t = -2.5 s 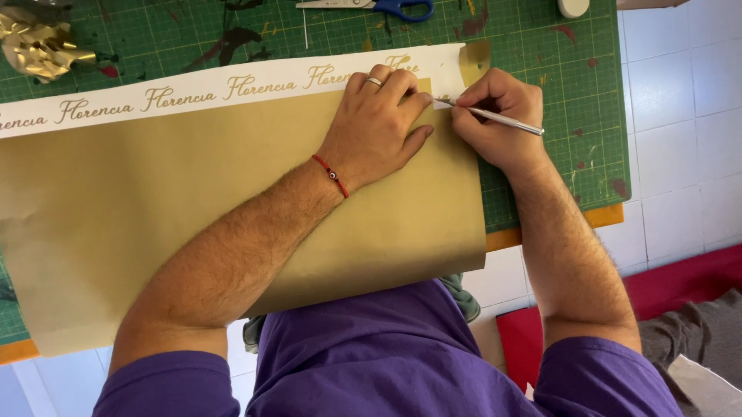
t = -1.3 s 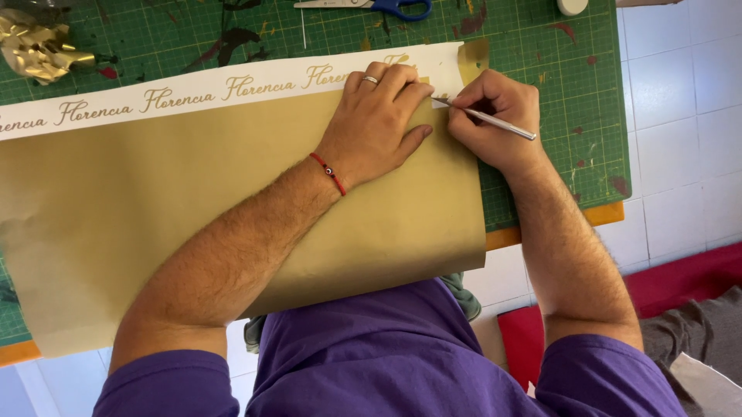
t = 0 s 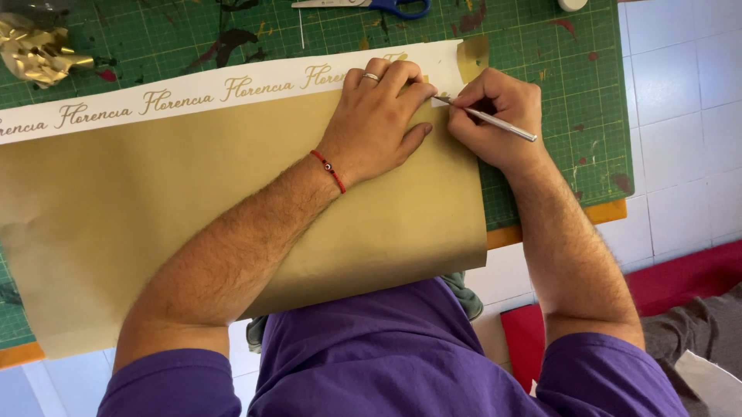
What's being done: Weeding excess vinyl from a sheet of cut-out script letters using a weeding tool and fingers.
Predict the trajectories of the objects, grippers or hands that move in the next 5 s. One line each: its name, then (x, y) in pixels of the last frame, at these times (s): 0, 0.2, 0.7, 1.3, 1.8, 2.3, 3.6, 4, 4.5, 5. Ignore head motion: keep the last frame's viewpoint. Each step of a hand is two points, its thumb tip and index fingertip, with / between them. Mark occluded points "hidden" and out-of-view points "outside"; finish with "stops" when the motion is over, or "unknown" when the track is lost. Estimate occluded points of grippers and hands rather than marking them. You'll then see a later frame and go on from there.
silver craft knife: (487, 118) (490, 118) (487, 117) (489, 115) (488, 106) (486, 103) (486, 107) stops
left hand: (426, 128)/(428, 95) (426, 128)/(427, 95) (426, 128)/(428, 95) (429, 128)/(424, 87) (425, 120)/(417, 87) (425, 122)/(422, 71) (428, 115)/(419, 70) (428, 116)/(419, 79) (426, 111)/(421, 81) (425, 112)/(420, 74)
right hand: (458, 108)/(462, 108) (459, 108)/(464, 108) (456, 108)/(461, 107) (458, 106)/(464, 107) (458, 96)/(465, 95) (451, 94)/(460, 96) (457, 98)/(463, 101) stops

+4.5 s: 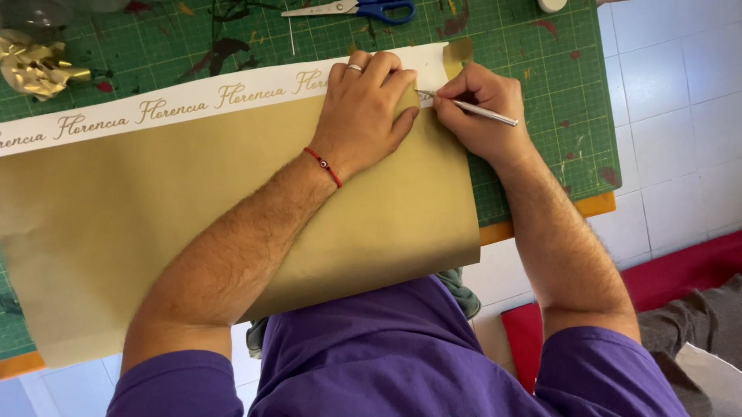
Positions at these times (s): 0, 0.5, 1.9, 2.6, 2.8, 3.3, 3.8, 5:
silver craft knife: (470, 108) (470, 110) (459, 140) (452, 140) (451, 138) (457, 139) (466, 133) (477, 126)
small gold vinyl scrap: hidden (412, 85) (414, 92) (415, 92) (416, 91) (416, 94) (406, 80) (420, 65)
left hand: (415, 112)/(408, 83) (414, 113)/(408, 76) (407, 89)/(403, 91) (410, 88)/(405, 94) (409, 89)/(406, 95) (408, 90)/(405, 98) (407, 86)/(399, 85) (408, 110)/(416, 71)
right hand: (441, 101)/(447, 103) (441, 101)/(448, 102) (438, 121)/(445, 122) (436, 121)/(442, 126) (436, 122)/(442, 125) (439, 124)/(445, 124) (445, 121)/(451, 120) (449, 118)/(454, 120)

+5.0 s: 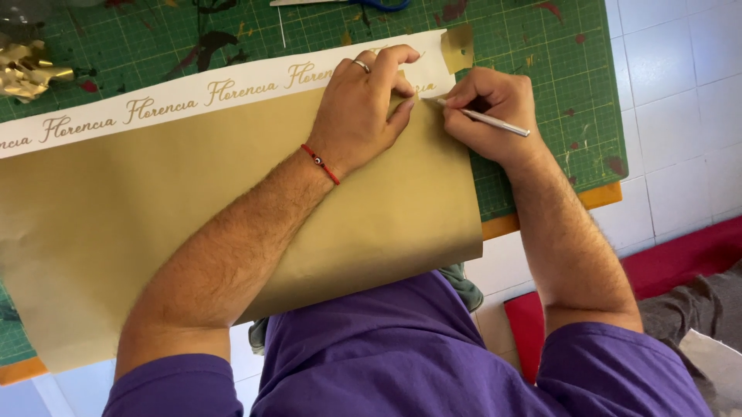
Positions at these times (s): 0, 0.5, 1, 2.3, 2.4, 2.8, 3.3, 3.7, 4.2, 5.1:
silver craft knife: (479, 117) (476, 114) (478, 109) (475, 110) (478, 110) (484, 105) (491, 34) (481, 47) stops
small gold vinyl scrap: (419, 54) (421, 55) (423, 56) (404, 60) (404, 60) (420, 112) (424, 117) (429, 116) stops
left hand: (407, 102)/(414, 61) (408, 104)/(417, 60) (403, 98)/(417, 62) (402, 89)/(397, 60) (401, 93)/(398, 60) (410, 114)/(412, 78) (416, 118)/(404, 77) (421, 117)/(408, 69) stops
right hand: (450, 109)/(455, 112) (446, 108)/(455, 110) (449, 102)/(457, 102) (447, 104)/(453, 102) (448, 103)/(455, 101) (453, 95)/(461, 93) (451, 44)/(457, 49) (444, 55)/(452, 64) stops

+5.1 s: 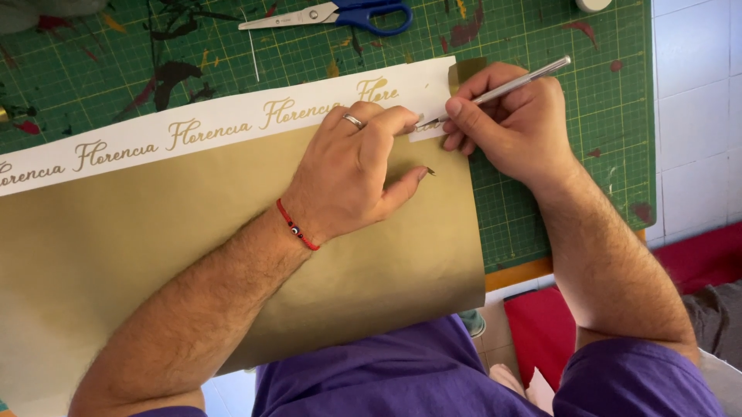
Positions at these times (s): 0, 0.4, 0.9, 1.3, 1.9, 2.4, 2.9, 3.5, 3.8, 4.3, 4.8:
silver craft knife: (496, 91) (495, 92) (496, 91) (498, 88) (497, 94) (489, 81) (482, 86) (420, 39) (416, 45) stops
small gold vinyl scrap: (430, 171) (429, 171) (427, 170) (436, 197) (455, 237) stops
left hand: (421, 167)/(405, 120) (422, 170)/(404, 118) (420, 167)/(405, 128) (428, 189)/(419, 162) (466, 231)/(420, 188) (460, 229)/(417, 190) (461, 234)/(420, 186) (459, 234)/(421, 188) (458, 229)/(420, 188) stops
right hand: (446, 101)/(456, 111) (446, 100)/(457, 110) (448, 100)/(459, 108) (449, 99)/(465, 99) (449, 102)/(463, 101) (459, 90)/(453, 96) (459, 92)/(453, 92) (403, 48)/(415, 67) (400, 55)/(411, 73) stops

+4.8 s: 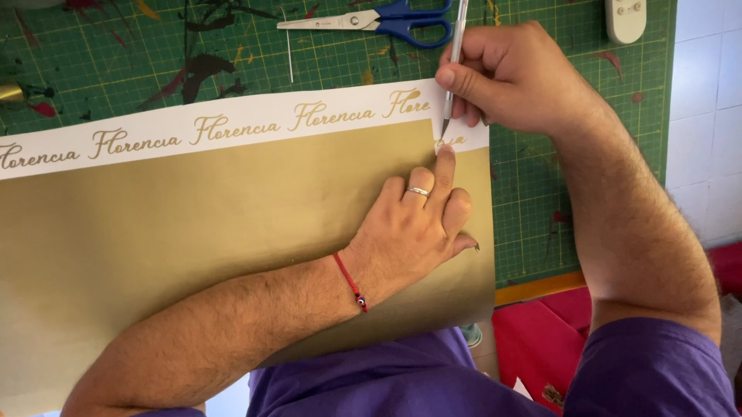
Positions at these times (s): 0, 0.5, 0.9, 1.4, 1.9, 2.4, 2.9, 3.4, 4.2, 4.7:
silver craft knife: (453, 63) (455, 63) (459, 65) (464, 66) (466, 67) (477, 65) (503, 71) (525, 184) (476, 205) (477, 201)
left hand: (473, 242)/(446, 201) (472, 242)/(446, 201) (472, 241)/(446, 201) (472, 243)/(446, 201) (471, 243)/(446, 201) (474, 239)/(449, 205) (470, 238)/(447, 203) (472, 232)/(442, 211) (482, 223)/(456, 184) (482, 228)/(448, 192)
right hand: (438, 72)/(447, 89) (440, 74)/(449, 90) (444, 78)/(451, 90) (449, 83)/(452, 91) (453, 85)/(454, 93) (462, 75)/(464, 81) (464, 108)/(466, 98) (506, 180)/(520, 177) (468, 211)/(466, 198) (469, 207)/(468, 196)

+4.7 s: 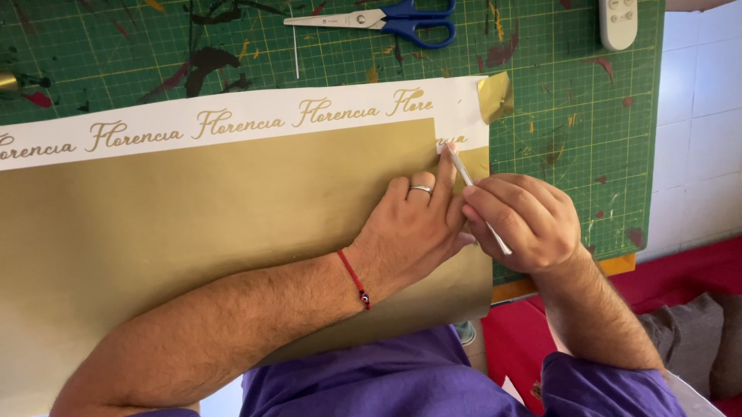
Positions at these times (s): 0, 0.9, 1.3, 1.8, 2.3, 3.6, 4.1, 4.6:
silver craft knife: (478, 199) (485, 198) (489, 197) (498, 195) (500, 191) (509, 183) (533, 183) (518, 174)
left hand: (480, 226)/(448, 190) (473, 229)/(443, 202) (473, 231)/(441, 208) (472, 231)/(440, 211) (472, 229)/(438, 213) (469, 234)/(440, 198) stops
right hand: (470, 205)/(469, 194) (476, 200)/(475, 189) (480, 199)/(479, 188) (490, 195)/(488, 188) (492, 190)/(490, 186) (507, 183)/(501, 176) (507, 168)/(534, 152) (478, 156)/(492, 160)

